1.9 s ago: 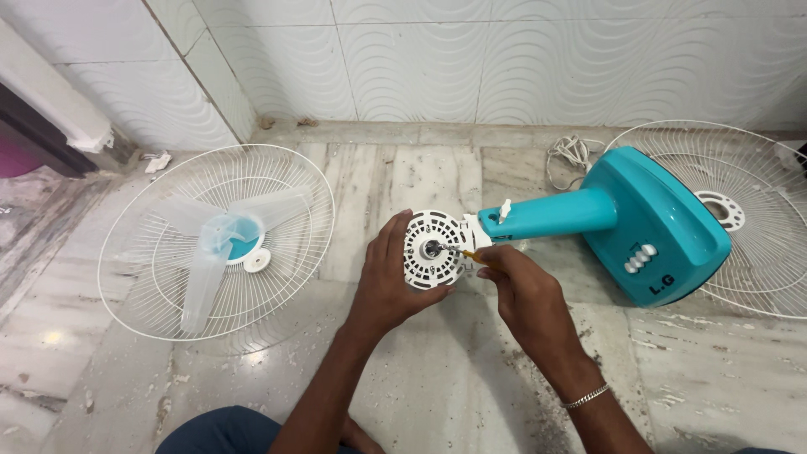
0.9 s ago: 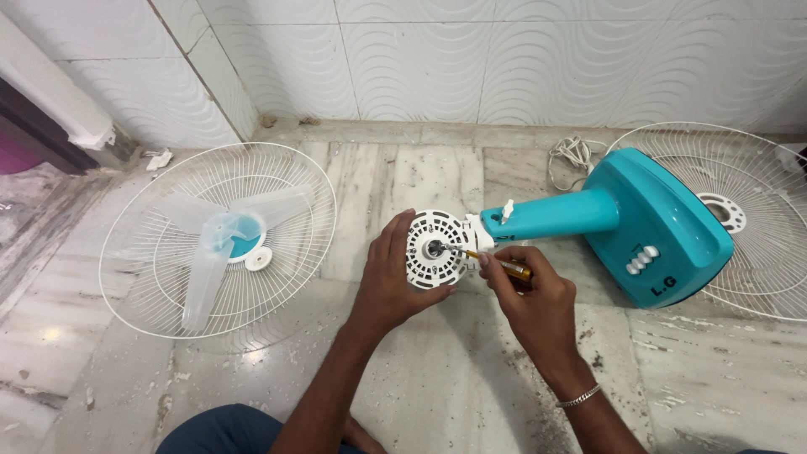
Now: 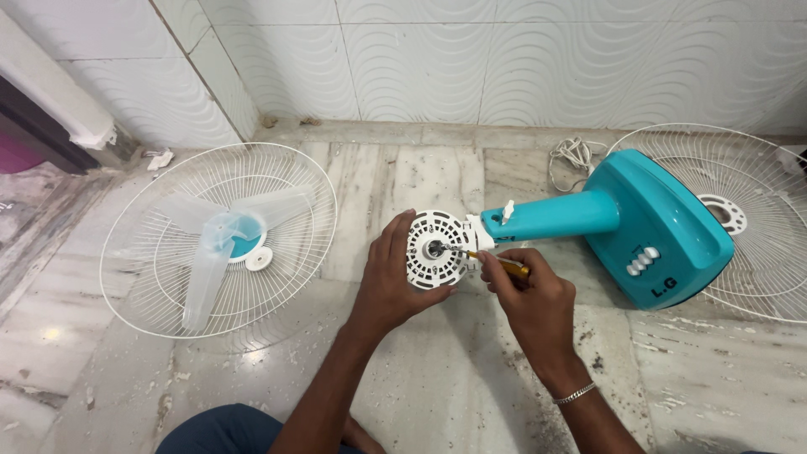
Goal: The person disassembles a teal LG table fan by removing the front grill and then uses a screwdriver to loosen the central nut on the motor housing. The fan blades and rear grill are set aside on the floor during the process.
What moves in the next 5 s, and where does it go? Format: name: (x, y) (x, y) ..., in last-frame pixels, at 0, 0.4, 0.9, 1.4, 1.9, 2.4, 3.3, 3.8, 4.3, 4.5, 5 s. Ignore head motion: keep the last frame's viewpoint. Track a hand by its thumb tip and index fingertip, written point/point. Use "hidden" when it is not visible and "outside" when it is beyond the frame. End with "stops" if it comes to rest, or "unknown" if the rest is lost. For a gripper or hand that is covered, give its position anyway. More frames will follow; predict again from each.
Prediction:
right hand: (485, 262)/(496, 259) (470, 272)/(483, 258) (491, 259)/(499, 242) (489, 259)/(493, 254) (487, 262)/(492, 255) (486, 267)/(491, 254) (496, 257)/(497, 249) (488, 265)/(493, 250) stops

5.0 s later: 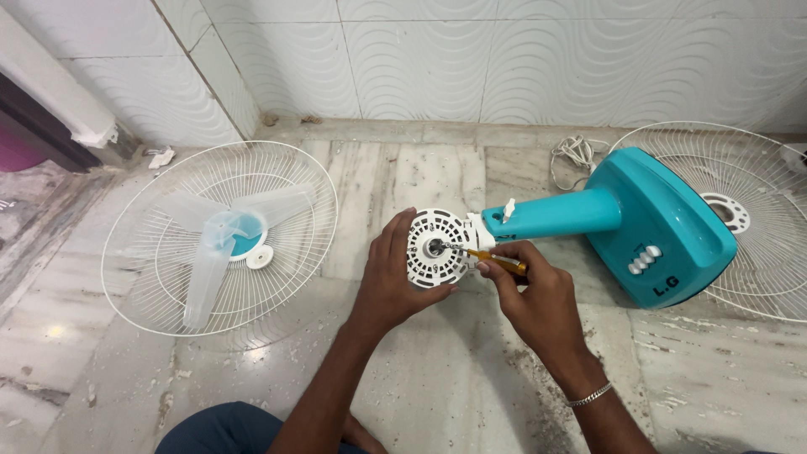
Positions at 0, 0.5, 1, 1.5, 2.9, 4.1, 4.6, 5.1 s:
yellow-handled screwdriver: (488, 257) (485, 257) (494, 254) (490, 251) (499, 244) (485, 254) (472, 250) (491, 250)
right hand: (484, 265)/(493, 254) (504, 270)/(493, 251) (489, 260)/(495, 250) (488, 260)/(495, 248) (497, 258)/(504, 235) (482, 264)/(489, 249) (500, 273)/(484, 255) (493, 259)/(496, 245)

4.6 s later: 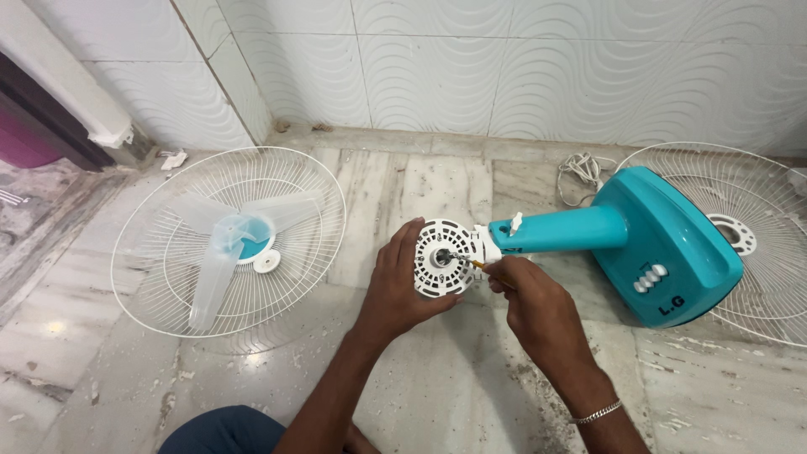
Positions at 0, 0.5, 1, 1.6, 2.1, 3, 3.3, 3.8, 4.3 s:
yellow-handled screwdriver: (480, 265) (500, 265) (491, 268) (492, 270) (493, 271) (503, 269) (515, 258) (497, 265) (496, 265)
right hand: (508, 289)/(492, 270) (502, 275)/(505, 261) (490, 282)/(498, 264) (489, 284)/(498, 266) (489, 284)/(498, 265) (500, 281)/(502, 250) (507, 263)/(513, 248) (494, 272)/(506, 260) (494, 277)/(503, 261)

